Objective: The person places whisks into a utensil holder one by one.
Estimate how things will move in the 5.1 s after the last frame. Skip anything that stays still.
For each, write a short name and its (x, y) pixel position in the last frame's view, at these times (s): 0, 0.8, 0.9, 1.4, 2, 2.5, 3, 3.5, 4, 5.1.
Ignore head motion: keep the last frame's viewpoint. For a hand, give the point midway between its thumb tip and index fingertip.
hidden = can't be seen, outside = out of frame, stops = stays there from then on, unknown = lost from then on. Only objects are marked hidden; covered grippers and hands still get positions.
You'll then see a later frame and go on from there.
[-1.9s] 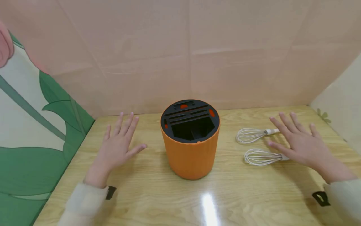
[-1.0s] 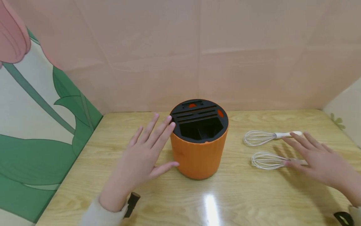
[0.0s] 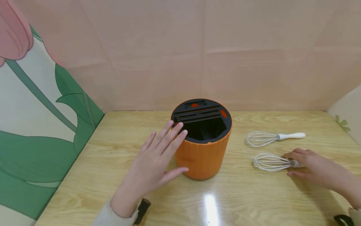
larger white wire whisk: (287, 163) (287, 163) (287, 162) (284, 158) (281, 152) (278, 144) (273, 138) (265, 133) (263, 122) (245, 93)
left hand: (193, 152) (192, 146) stops
right hand: (292, 167) (294, 167) (294, 166) (291, 161) (286, 155) (283, 149) (278, 145) (270, 142) (263, 129) (244, 102)

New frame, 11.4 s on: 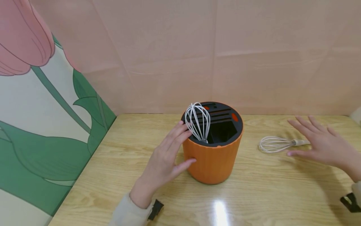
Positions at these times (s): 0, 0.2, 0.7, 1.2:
right hand: (296, 136) (297, 137) (299, 145) (302, 146)

